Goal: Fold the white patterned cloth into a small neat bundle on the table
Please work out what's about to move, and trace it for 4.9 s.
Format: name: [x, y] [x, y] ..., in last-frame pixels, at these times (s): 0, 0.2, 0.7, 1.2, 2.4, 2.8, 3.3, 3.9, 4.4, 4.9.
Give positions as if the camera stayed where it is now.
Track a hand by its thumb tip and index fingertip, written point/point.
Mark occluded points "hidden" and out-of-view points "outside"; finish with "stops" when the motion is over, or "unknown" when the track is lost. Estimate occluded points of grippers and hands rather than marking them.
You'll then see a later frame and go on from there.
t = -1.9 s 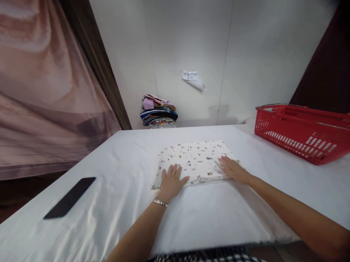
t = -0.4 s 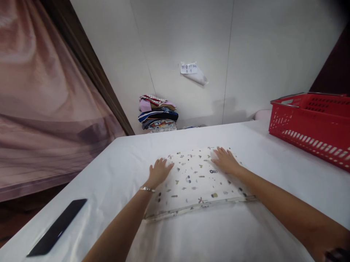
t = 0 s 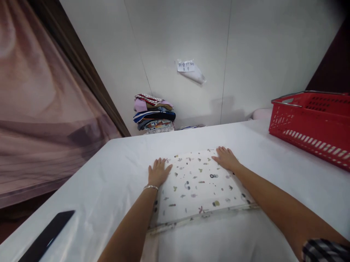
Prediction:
right hand: [214, 157]/[217, 150] [212, 157]/[215, 150] [190, 162]/[192, 154] [184, 165]/[186, 157] [179, 190]/[178, 174] [208, 179]/[208, 165] [223, 176]/[223, 166] [227, 187]/[226, 173] [207, 210]/[201, 191] [207, 212]/[200, 193]

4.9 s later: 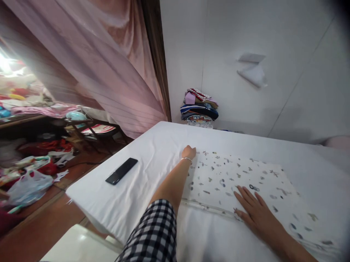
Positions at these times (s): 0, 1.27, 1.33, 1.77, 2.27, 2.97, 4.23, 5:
left hand: [194, 149]/[191, 149] [209, 158]/[205, 151] [209, 158]/[205, 151] [209, 157]/[205, 151] [208, 153]/[205, 150] [214, 204]/[214, 188] [215, 205]/[216, 194] [215, 205]/[216, 194]
right hand: [236, 212]/[232, 193] [241, 160]/[243, 153] [240, 161]/[243, 155] [253, 163]/[256, 158] [294, 191]/[296, 182] [315, 215]/[320, 230] [310, 230]/[325, 245] [306, 226]/[314, 232]

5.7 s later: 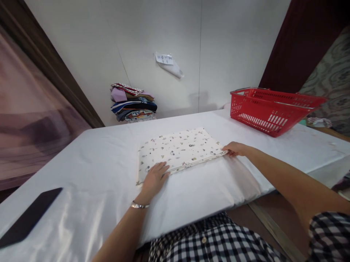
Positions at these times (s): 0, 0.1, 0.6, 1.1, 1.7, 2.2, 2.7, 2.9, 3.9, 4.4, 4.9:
left hand: [168, 172]/[169, 166] [168, 172]/[169, 166] [169, 171]/[170, 166] [219, 152]/[218, 153] [224, 150]/[222, 151] stops

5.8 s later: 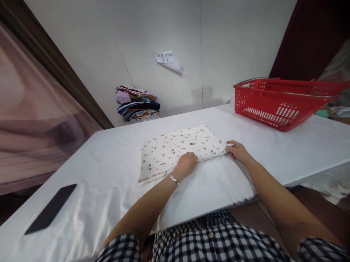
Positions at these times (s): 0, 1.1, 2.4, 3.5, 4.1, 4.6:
left hand: [198, 161]/[197, 163] [220, 152]/[220, 155] [180, 167]/[178, 167] [164, 177]/[166, 176] [150, 177]/[152, 174] [144, 178]/[141, 174]

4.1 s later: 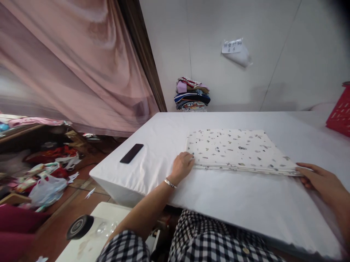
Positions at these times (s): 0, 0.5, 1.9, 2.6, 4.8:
white patterned cloth: [233, 149] [231, 149] [226, 149] [226, 149] [229, 146]
left hand: [192, 160]/[194, 158] [186, 158]/[184, 154] [200, 149]/[198, 142] [209, 135]/[206, 131] [247, 152]/[245, 146]
right hand: [294, 168]/[295, 165] [294, 166]/[294, 165] [255, 150]/[256, 144] [227, 134]/[229, 130] [282, 152]/[280, 151]

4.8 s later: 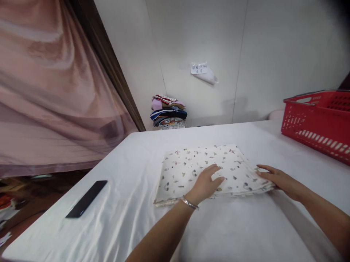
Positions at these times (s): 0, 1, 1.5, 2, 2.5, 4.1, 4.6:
white patterned cloth: [207, 171] [204, 171] [201, 169] [180, 179] [183, 180] [199, 175] [220, 168]
left hand: [224, 178]/[221, 169] [250, 176]/[249, 168] [234, 174]/[231, 161] [170, 195]/[169, 192] [158, 201]/[158, 199] [185, 200]/[183, 194] [200, 181]/[201, 177]
right hand: [256, 170]/[255, 166] [242, 148]/[235, 157] [227, 139]/[230, 134] unknown

